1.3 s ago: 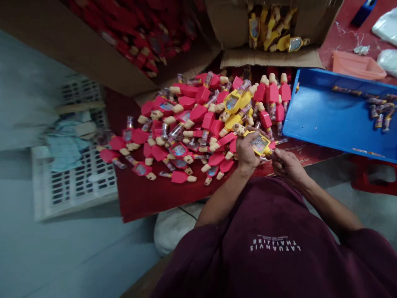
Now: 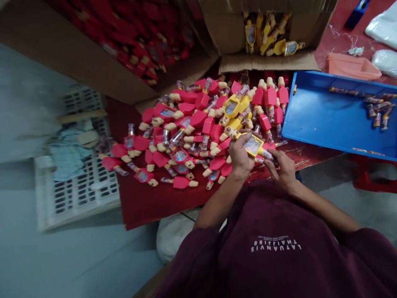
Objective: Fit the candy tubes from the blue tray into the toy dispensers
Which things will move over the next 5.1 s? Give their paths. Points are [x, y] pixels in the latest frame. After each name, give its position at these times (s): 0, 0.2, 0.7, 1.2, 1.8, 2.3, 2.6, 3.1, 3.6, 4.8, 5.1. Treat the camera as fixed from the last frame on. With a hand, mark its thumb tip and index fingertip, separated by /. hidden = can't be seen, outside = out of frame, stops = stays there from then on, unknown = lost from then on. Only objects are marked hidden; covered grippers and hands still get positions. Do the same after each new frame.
yellow toy dispenser: [252, 146] [256, 149] [259, 155] [250, 131] hidden hidden hidden hidden hidden hidden hidden
clear candy tube: [267, 155] [271, 160] [273, 164] hidden hidden hidden hidden hidden hidden hidden hidden
yellow toy dispenser: hidden hidden hidden hidden hidden [263, 61] [274, 57] [300, 101] [284, 148] [276, 153] [273, 160]
clear candy tube: hidden hidden hidden hidden hidden hidden [360, 112] [370, 85] [318, 136] [299, 152] [293, 158]
left hand: [167, 137]/[165, 136] [171, 138]/[168, 137] [172, 137]/[172, 135] [178, 115]/[167, 112] [156, 75]/[143, 84] [189, 34]/[183, 33] [182, 55]/[179, 56] [187, 117]/[181, 113] [190, 171]/[183, 163] [186, 169]/[180, 158] [186, 172]/[182, 163]
right hand: [182, 162]/[181, 156] [185, 158]/[182, 159] [184, 160]/[182, 152] [196, 150]/[193, 142] [289, 122]/[296, 121] [268, 126]/[274, 121] [275, 119]/[279, 118] [229, 107]/[232, 100] [200, 160]/[197, 150] [196, 164]/[192, 158] [196, 169]/[192, 162]

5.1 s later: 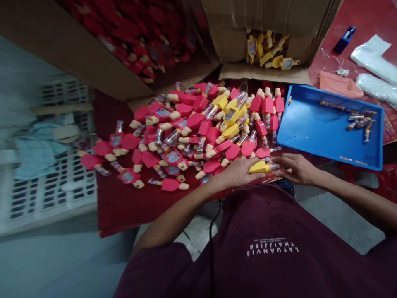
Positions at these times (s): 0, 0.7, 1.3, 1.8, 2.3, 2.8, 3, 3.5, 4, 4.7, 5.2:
yellow toy dispenser: [258, 167] [256, 156] hidden hidden hidden hidden hidden hidden hidden hidden hidden
clear candy tube: [274, 166] [276, 151] hidden hidden hidden hidden hidden hidden hidden hidden hidden
yellow toy dispenser: hidden hidden hidden hidden [241, 115] [242, 139] [237, 141] [239, 155] [238, 159] [237, 154] [236, 155]
clear candy tube: hidden hidden hidden [330, 145] [356, 145] [275, 141] [259, 149] [260, 163] [260, 167] [255, 165] [252, 166]
left hand: [181, 176]/[177, 167] [171, 145]/[166, 137] [162, 89]/[151, 89] unknown
right hand: [191, 174]/[187, 167] [201, 148]/[200, 134] [268, 123]/[278, 124] [260, 127]/[264, 124] [274, 118]/[267, 121] [202, 147]/[201, 142] [179, 162]/[182, 151] [177, 167]/[178, 158] [176, 167]/[178, 159] [177, 162]/[176, 170] [177, 156]/[174, 175]

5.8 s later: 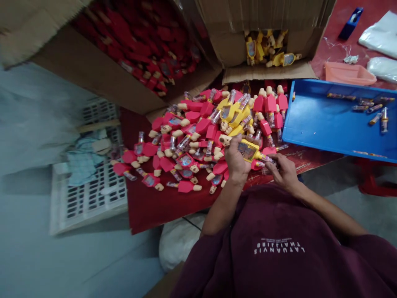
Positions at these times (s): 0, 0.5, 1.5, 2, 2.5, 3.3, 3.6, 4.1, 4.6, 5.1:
yellow toy dispenser: [247, 150] [249, 152] [255, 105] stops
yellow toy dispenser: hidden hidden hidden [260, 65] [259, 81] [256, 147] [255, 160] [269, 165] [269, 163] [277, 163]
clear candy tube: hidden hidden hidden [334, 92] [330, 103] [277, 137] [273, 152] [287, 160] [286, 157] [293, 158]
clear candy tube: hidden hidden [335, 121] hidden hidden [294, 138] [289, 152] [299, 159] [305, 148] [313, 150]
left hand: [158, 136]/[161, 140] [159, 135]/[163, 141] [181, 92]/[177, 80] [195, 66]/[192, 62] unknown
right hand: [182, 164]/[182, 160] [182, 168]/[180, 161] [244, 119]/[241, 121] [245, 104]/[245, 98] [237, 109]/[237, 111] [197, 159]/[191, 151] [198, 172]/[191, 166] [203, 170]/[200, 162] [203, 161]/[205, 162] [205, 158]/[209, 164]

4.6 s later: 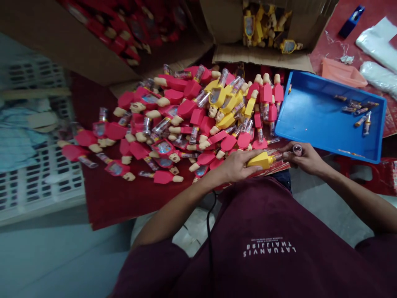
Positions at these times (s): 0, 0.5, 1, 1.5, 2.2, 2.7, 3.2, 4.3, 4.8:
clear candy tube: [277, 157] [283, 159] [286, 160] [286, 164] hidden hidden hidden hidden hidden
yellow toy dispenser: [288, 46] [288, 46] [288, 46] [288, 46] [288, 46] [320, 38] outside [257, 147] [261, 138]
clear candy tube: hidden hidden hidden hidden [317, 133] [301, 126] hidden [318, 133] [279, 134]
clear candy tube: [297, 150] [303, 152] [303, 158] [305, 165] hidden hidden hidden [371, 138] [307, 130]
left hand: [175, 169]/[179, 153] [176, 166]/[182, 151] [177, 166]/[179, 151] [176, 146]/[176, 134] [192, 65]/[189, 52] [208, 53]/[207, 47] [210, 81]/[192, 62] [162, 168]/[164, 158] [183, 167]/[179, 160]
right hand: [196, 156]/[198, 157] [199, 153]/[201, 160] [200, 157]/[198, 151] [202, 140]/[199, 135] [263, 114]/[265, 113] [253, 116]/[255, 110] [243, 121]/[242, 113] [181, 158]/[185, 148] [192, 160]/[191, 152]

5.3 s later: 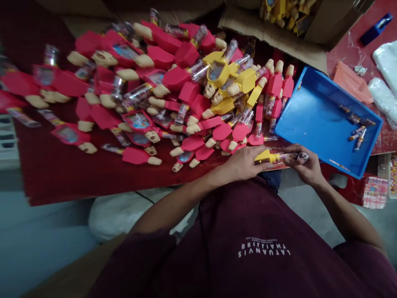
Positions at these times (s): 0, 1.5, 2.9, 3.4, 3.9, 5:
yellow toy dispenser: [263, 156] [258, 177] [254, 181] [255, 183] [256, 183] [255, 177]
clear candy tube: [282, 156] [278, 182] [272, 186] [271, 184] [272, 183] [273, 178]
clear candy tube: [302, 157] [293, 195] [289, 195] [283, 181] [284, 178] [295, 178]
left hand: [188, 166]/[184, 156] [180, 174]/[178, 158] [182, 179]/[175, 166] [174, 173]/[174, 167] [173, 173]/[174, 166] [174, 171]/[173, 161]
right hand: [200, 162]/[200, 154] [193, 175]/[187, 164] [193, 178]/[190, 169] [188, 171]/[186, 171] [187, 166]/[189, 169] [193, 164]/[192, 165]

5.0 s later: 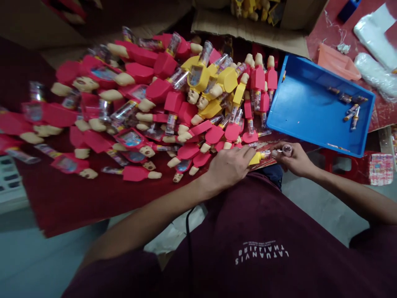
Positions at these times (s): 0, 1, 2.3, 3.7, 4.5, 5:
yellow toy dispenser: [254, 158] [244, 156] [244, 168] [216, 124] stops
clear candy tube: [267, 154] [263, 157] [257, 165] hidden hidden hidden
clear candy tube: [287, 150] [281, 166] [275, 170] hidden [285, 113] [301, 129]
yellow toy dispenser: hidden hidden hidden [239, 51] [239, 48] [259, 146]
left hand: [170, 166]/[168, 155] [173, 166]/[168, 159] [177, 177]/[165, 170] [174, 26]/[164, 16] [189, 5]/[179, 1] [199, 138]/[190, 133]
right hand: [186, 154]/[186, 156] [187, 164]/[181, 153] [187, 174]/[181, 164] unknown

